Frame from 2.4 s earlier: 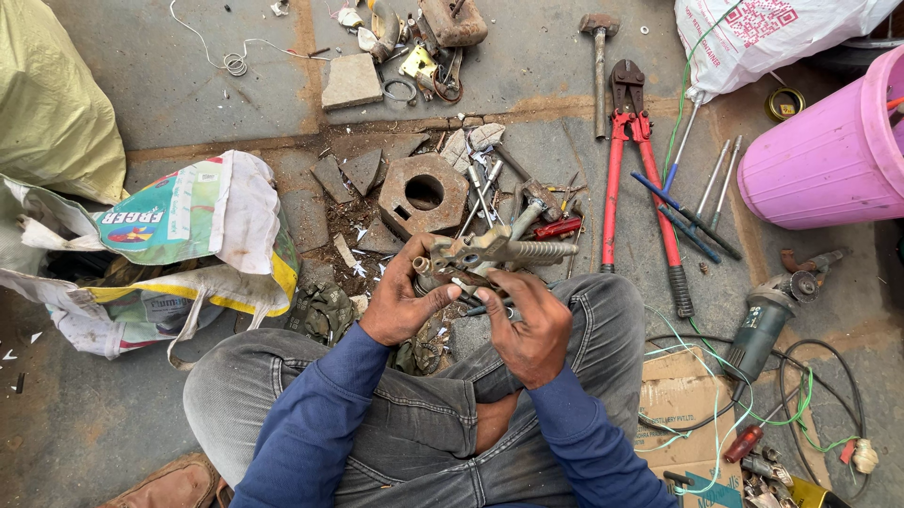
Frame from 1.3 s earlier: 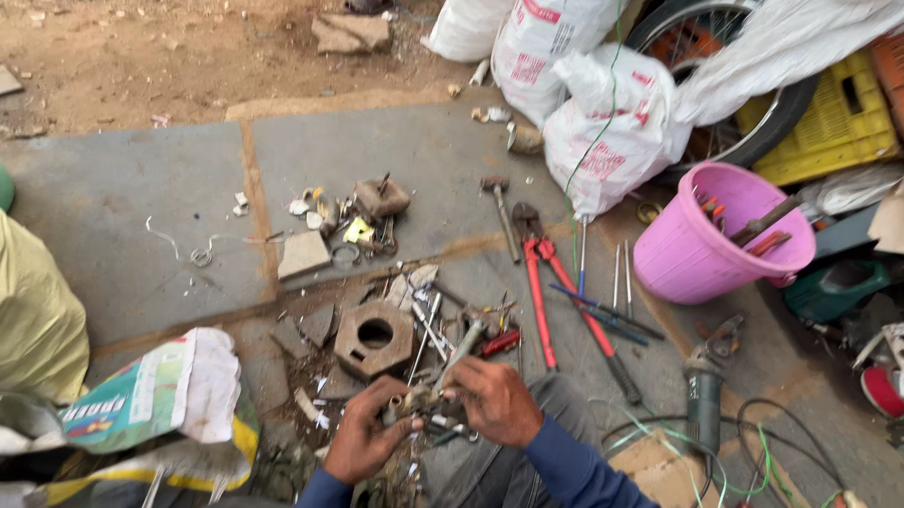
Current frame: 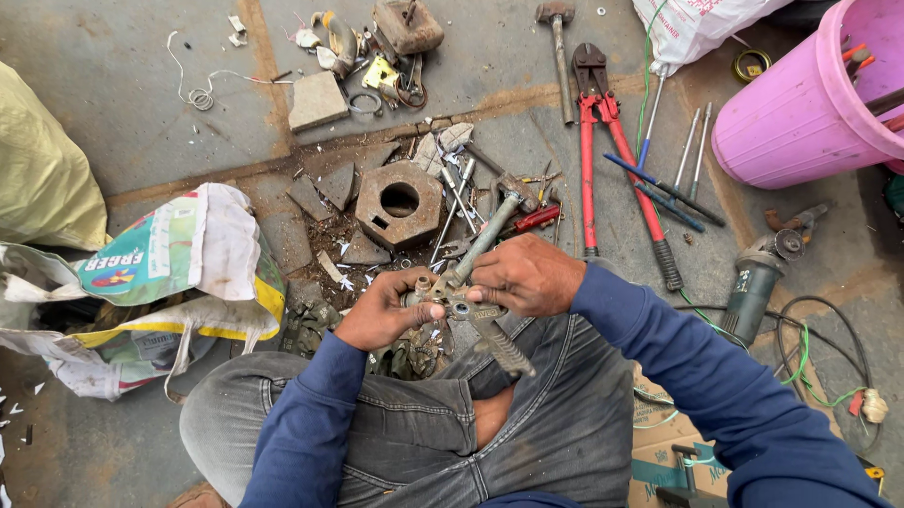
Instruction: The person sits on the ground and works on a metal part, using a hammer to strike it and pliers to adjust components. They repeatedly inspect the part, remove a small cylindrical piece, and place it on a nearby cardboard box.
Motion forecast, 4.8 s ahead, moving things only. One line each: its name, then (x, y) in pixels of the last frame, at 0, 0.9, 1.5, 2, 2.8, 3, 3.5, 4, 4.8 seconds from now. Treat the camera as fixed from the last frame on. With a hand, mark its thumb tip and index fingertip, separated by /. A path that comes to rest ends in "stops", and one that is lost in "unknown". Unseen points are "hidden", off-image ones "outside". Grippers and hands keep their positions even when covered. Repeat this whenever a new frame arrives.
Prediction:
metal valve part: (463, 303) (479, 326) (459, 305) (461, 306) (461, 303) (461, 303) (459, 307) (461, 303) (474, 268)
left hand: (444, 313)/(447, 298) (445, 319)/(461, 313) (444, 328)/(445, 295) (405, 326)/(446, 278) (421, 329)/(444, 264) (425, 328)/(444, 263) (444, 297)/(445, 251) (434, 281)/(442, 247) (460, 299)/(450, 273)
right hand: (471, 298)/(492, 288) (490, 311)/(506, 309) (498, 319)/(486, 317) (493, 321)/(477, 332) (489, 310)/(465, 328) (486, 309)/(462, 332) (482, 317)/(460, 339) (478, 332)/(455, 343) (467, 315)/(478, 299)

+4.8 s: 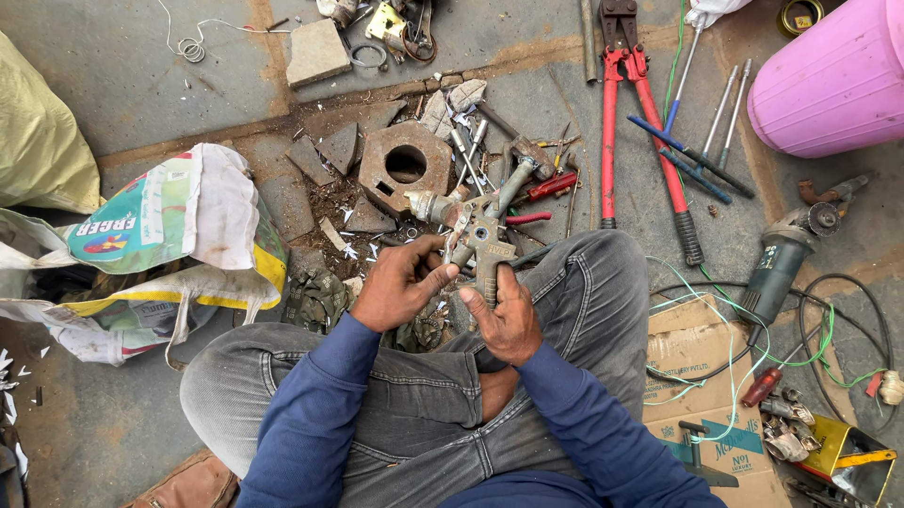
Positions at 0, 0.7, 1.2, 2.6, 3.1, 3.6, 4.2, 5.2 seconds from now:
metal valve part: (473, 236) (469, 239) (476, 235) (566, 196) (689, 162) (649, 138) (502, 235) (475, 233)
right hand: (464, 289)/(478, 270) (464, 285)/(481, 256) (474, 279)/(477, 257) (554, 155)/(538, 173) (675, 110)/(653, 128) (619, 133)/(612, 138) (488, 271)/(487, 268) (466, 266)/(471, 270)

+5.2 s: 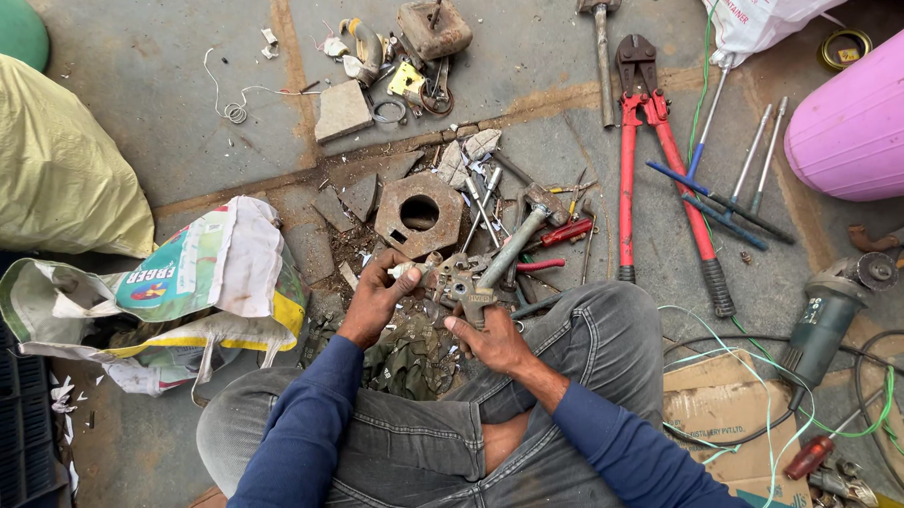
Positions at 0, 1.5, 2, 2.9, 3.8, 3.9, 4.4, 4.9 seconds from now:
metal valve part: (459, 282) (457, 311) (432, 301) (365, 277) (382, 266) (380, 265) (402, 265) (396, 267)
hammer with grey pipe handle: (517, 241) (517, 241) (517, 241) (510, 261) (602, 196) (609, 200) (620, 209) (620, 209)
pliers with red and pink handles: (530, 267) (530, 267) (530, 267) (530, 267) (530, 267) (530, 267) (530, 267) (498, 261)
left hand: (418, 271)/(416, 274) (429, 318)/(427, 278) (450, 318)/(445, 295) (401, 287)/(393, 278) (412, 279)/(402, 271) (413, 279)/(403, 268) (425, 280)/(409, 287) (424, 279)/(414, 254)
right hand: (448, 320)/(456, 323) (472, 312)/(478, 294) (436, 340)/(438, 336) (480, 261)/(498, 267) (584, 195)/(585, 201) (594, 206)/(598, 214) (561, 224)/(547, 209) (513, 248)/(519, 241)

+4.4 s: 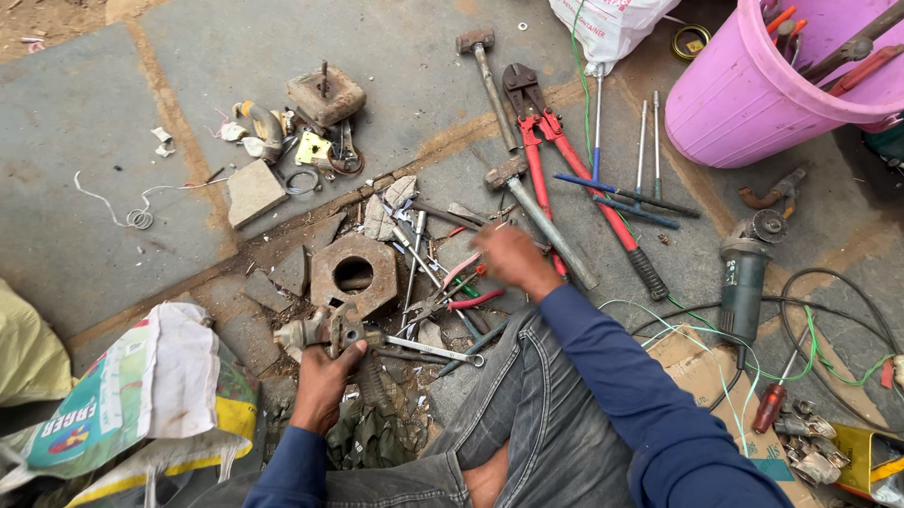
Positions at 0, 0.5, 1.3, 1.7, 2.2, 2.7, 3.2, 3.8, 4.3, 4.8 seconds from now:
metal valve part: (336, 333) (326, 340) (347, 375) (348, 388) (356, 403) (372, 401) (387, 407) (391, 413) (380, 400) (362, 374)
pliers with red and pink handles: (449, 294) (426, 311) (411, 420) (421, 420) (428, 430) (440, 443) (458, 449) (459, 449) (481, 438) (485, 344)
left hand: (363, 342)/(350, 352) (357, 345)/(343, 321) (328, 378)/(337, 344) (325, 382)/(343, 346) (342, 385)/(357, 351) (350, 383)/(352, 346) (362, 428)/(348, 391) (368, 428)/(361, 403) (359, 416)/(343, 384) (382, 392)/(352, 365)
right hand: (484, 251)/(467, 241) (441, 289)/(445, 281) (448, 455)/(417, 398) (458, 454)/(433, 407) (462, 456)/(451, 419) (460, 478)/(450, 462) (483, 487)/(475, 473) (483, 486)/(476, 473) (488, 463)/(466, 433) (482, 342)/(463, 324)

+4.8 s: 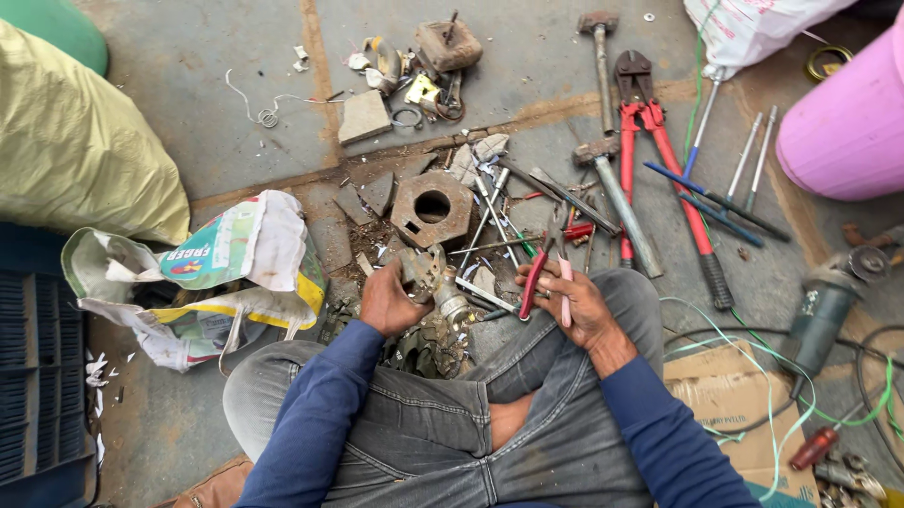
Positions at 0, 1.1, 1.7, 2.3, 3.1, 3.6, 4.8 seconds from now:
metal valve part: (427, 275) (370, 243) (372, 244) (375, 241) (378, 240) (387, 233) (394, 226)
pliers with red and pink handles: (547, 268) (539, 258) (539, 257) (540, 258) (539, 260) (537, 263) (569, 203)
left hand: (440, 295)/(419, 266) (379, 283)/(394, 282) (382, 285)/(395, 287) (382, 283)/(395, 287) (390, 279)/(399, 286) (412, 258)/(380, 259) (397, 233)/(392, 239)
right hand: (542, 274)/(526, 259) (522, 274)/(511, 256) (521, 277)/(511, 258) (521, 280)/(513, 260) (519, 282)/(512, 260) (517, 285)/(508, 263) (568, 214)/(585, 185)

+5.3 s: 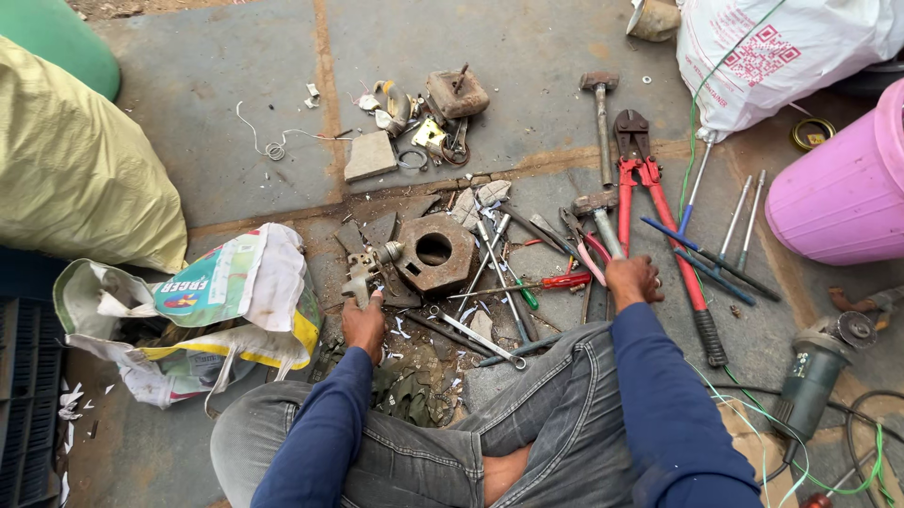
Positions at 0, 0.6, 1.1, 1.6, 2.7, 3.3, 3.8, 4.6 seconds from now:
metal valve part: (367, 268) (370, 267) (362, 266) (350, 269) (343, 267) stops
hammer with grey pipe handle: (612, 240) (604, 240) (632, 195) (457, 274) (602, 127) (489, 259) (482, 201) (577, 129)
left hand: (379, 284)/(359, 289) (385, 282)/(356, 284) (377, 277)/(343, 275) (354, 281)/(335, 282) (343, 279)/(333, 283) stops
right hand: (612, 243)/(642, 250) (583, 257)/(610, 261) (580, 221)/(595, 228) (443, 346)/(455, 338) (548, 175)/(507, 186) (467, 274)/(463, 297) (408, 233)/(413, 242) (455, 203)/(433, 203)

